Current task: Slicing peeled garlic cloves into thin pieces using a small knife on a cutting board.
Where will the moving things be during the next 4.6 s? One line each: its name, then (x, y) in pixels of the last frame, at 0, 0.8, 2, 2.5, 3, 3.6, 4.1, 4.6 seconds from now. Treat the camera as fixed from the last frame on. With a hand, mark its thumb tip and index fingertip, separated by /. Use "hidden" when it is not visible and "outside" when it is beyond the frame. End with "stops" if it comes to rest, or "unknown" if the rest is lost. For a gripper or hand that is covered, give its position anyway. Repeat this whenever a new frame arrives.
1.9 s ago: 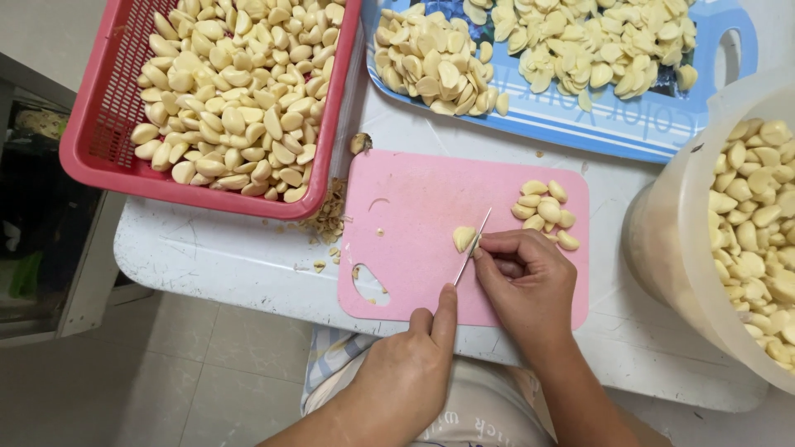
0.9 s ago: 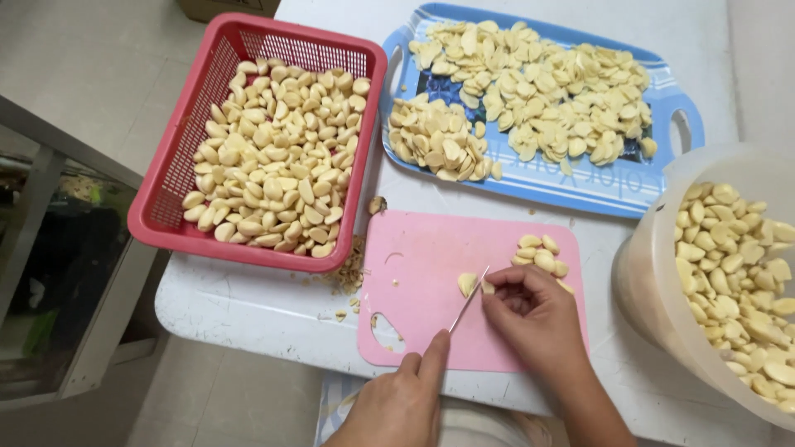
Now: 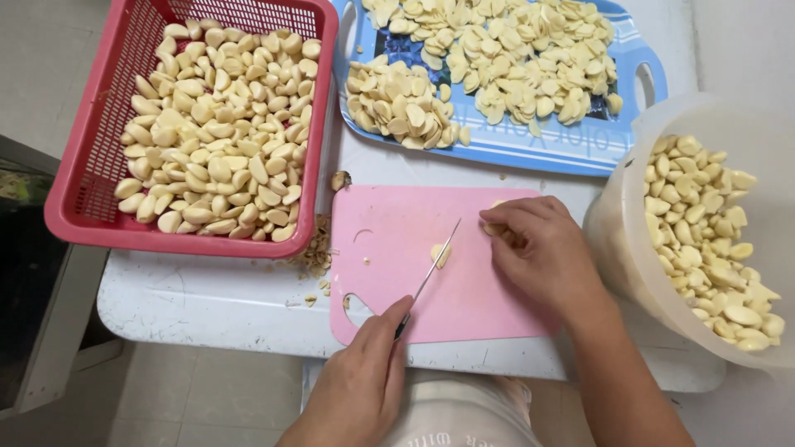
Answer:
small knife: (429, 273) (431, 273) (443, 281) (445, 279) stops
peeled garlic clove: (492, 227) (487, 255) (454, 260) stops
left hand: (400, 349)/(407, 300) (403, 347)/(409, 300) (404, 369)/(417, 314) (404, 374)/(419, 314) (411, 361)/(422, 302) (409, 372)/(422, 309) (410, 372)/(424, 309) (415, 365)/(428, 302)
right hand: (500, 237)/(483, 219) (492, 266)/(487, 241) (455, 268)/(461, 257) stops

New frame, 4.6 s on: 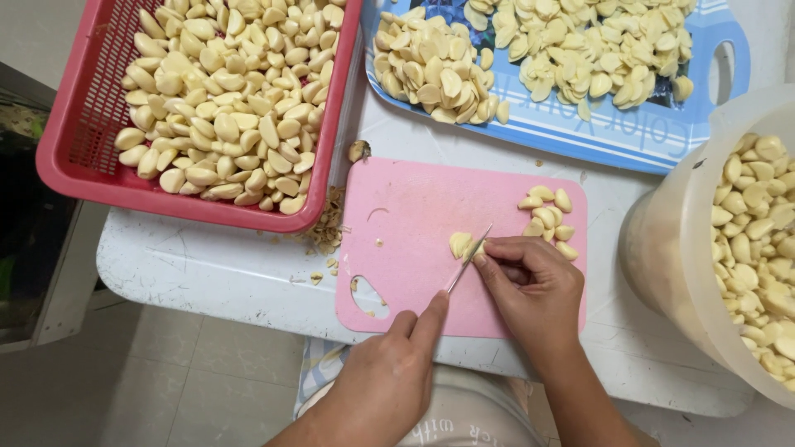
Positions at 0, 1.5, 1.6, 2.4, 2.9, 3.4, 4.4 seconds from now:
left hand: (421, 355)/(441, 292) (418, 358)/(440, 294) (414, 361)/(438, 296) (419, 355)/(431, 301) (433, 341)/(439, 283) (426, 337)/(438, 284) (424, 356)/(441, 295)

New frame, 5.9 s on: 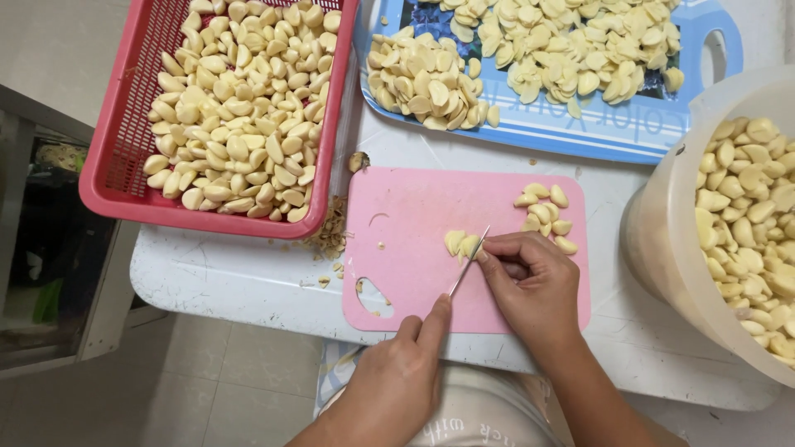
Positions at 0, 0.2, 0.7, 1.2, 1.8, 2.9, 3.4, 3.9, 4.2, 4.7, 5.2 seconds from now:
small knife: (467, 266) (462, 269) (463, 275) (467, 264) (475, 250) (444, 284) (446, 279) (450, 281) (451, 281) (458, 271) (457, 270)
peeled garlic clove: hidden hidden hidden hidden hidden hidden hidden (515, 235) (490, 256) (476, 256) (473, 256)
left hand: (424, 358)/(442, 296) (422, 355)/(437, 300) (419, 372)/(435, 307) (424, 362)/(442, 298) (430, 348)/(451, 282) (412, 340)/(429, 300) (412, 336)/(427, 295) (416, 344)/(429, 300) stops
right hand: (482, 253)/(485, 249) (483, 254)/(485, 250) (480, 253)/(485, 251) (480, 252)/(483, 250) (482, 253)/(484, 249) (474, 69)/(469, 47) (528, 200)/(506, 192) (525, 232)/(513, 214) (497, 262)/(491, 242) (480, 267)/(483, 252) (474, 266)/(479, 251)

